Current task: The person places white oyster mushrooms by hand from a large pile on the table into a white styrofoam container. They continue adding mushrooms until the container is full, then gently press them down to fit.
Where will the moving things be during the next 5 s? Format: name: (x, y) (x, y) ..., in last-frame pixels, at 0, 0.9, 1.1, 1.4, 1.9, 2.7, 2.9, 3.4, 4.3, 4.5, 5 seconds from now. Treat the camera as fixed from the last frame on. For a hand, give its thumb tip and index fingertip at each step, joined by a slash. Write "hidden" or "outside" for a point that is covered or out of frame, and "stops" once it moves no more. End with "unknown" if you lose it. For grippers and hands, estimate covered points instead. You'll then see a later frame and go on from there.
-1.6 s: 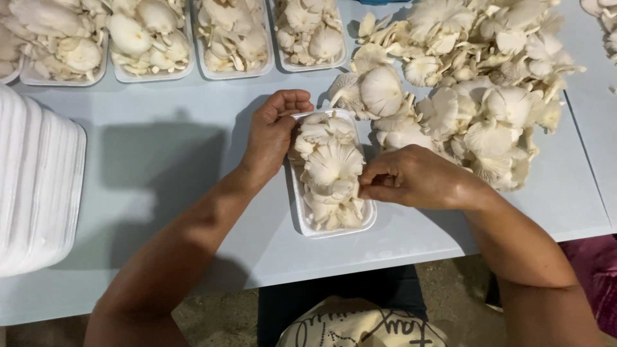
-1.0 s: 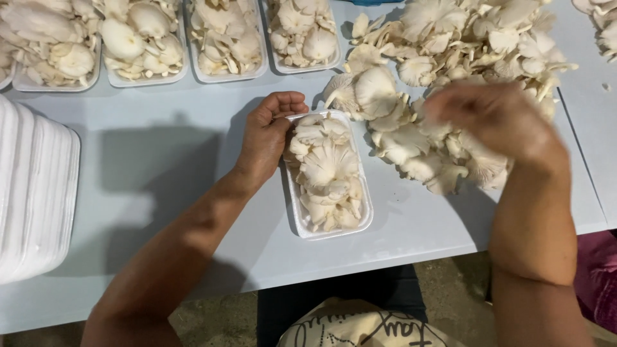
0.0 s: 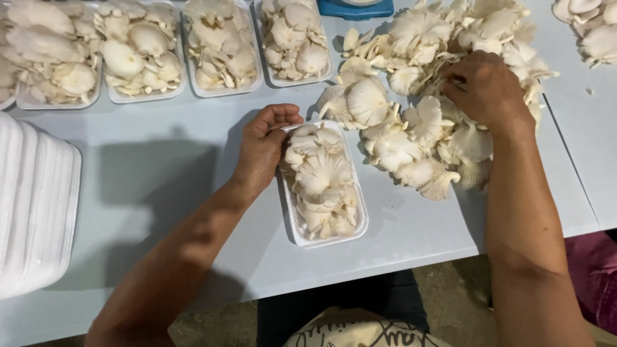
small oyster mushroom: hidden hidden hidden hidden hidden (495, 85) (529, 74) (379, 176) (271, 196) hidden hidden
right hand: (445, 82)/(443, 78) (352, 181)/(349, 167) (348, 179)/(345, 167) (349, 180)/(344, 172) (423, 119)/(411, 110) (505, 81)/(497, 66) (524, 58)/(509, 57) (376, 174)/(363, 167) (268, 191)/(269, 200) (281, 185)/(291, 195) (286, 182)/(289, 178)

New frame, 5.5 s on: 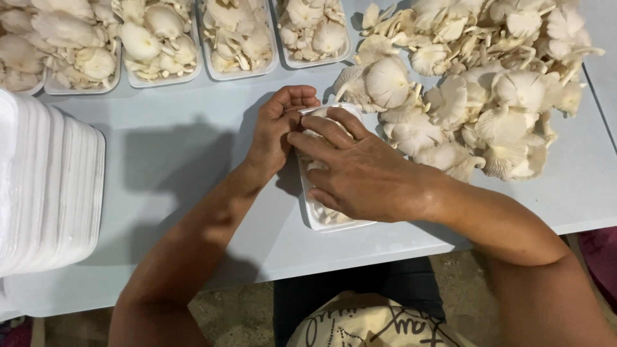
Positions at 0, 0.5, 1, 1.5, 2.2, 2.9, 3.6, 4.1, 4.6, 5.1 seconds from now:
small oyster mushroom: hidden hidden (311, 178) (311, 178) (318, 179) (324, 177) (327, 165) stops
large round-capped oyster mushroom: (388, 82) (388, 82) (388, 82) (388, 82) (388, 82) (388, 82) (388, 82) (388, 82) (388, 79) (440, 67)
left hand: (303, 112)/(312, 93) (303, 112)/(312, 93) (309, 109)/(313, 92) (293, 122)/(306, 95) (311, 184)/(307, 185) (312, 180)/(307, 179) (287, 135)/(288, 113) (282, 126)/(286, 110) (282, 125)/(289, 110) (297, 119)/(303, 103)
right hand: (309, 200)/(325, 190) (311, 210)/(318, 181) (395, 137)/(376, 116) (518, 96)/(501, 39) (486, 118)/(476, 99) (475, 154)/(469, 136) (381, 213)/(382, 186) (407, 184)/(397, 169) (357, 94)/(338, 91) (453, 54)/(440, 44)

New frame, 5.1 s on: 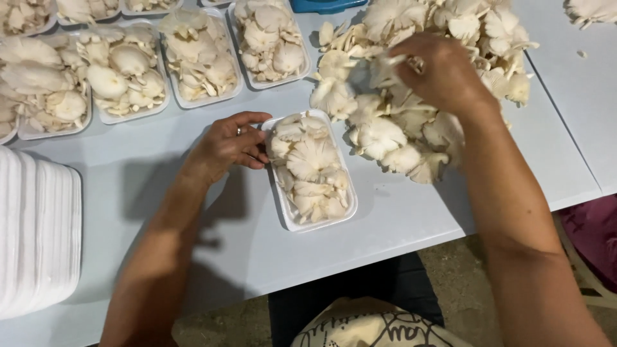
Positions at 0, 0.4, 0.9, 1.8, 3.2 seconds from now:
gilled oyster mushroom with curved stem: (333, 97) (333, 97) (333, 86) (412, 92) hidden
right hand: (400, 62)/(387, 54) (377, 86)/(362, 66) (350, 84)/(332, 77) (431, 58)/(421, 49) (351, 28)/(342, 17)

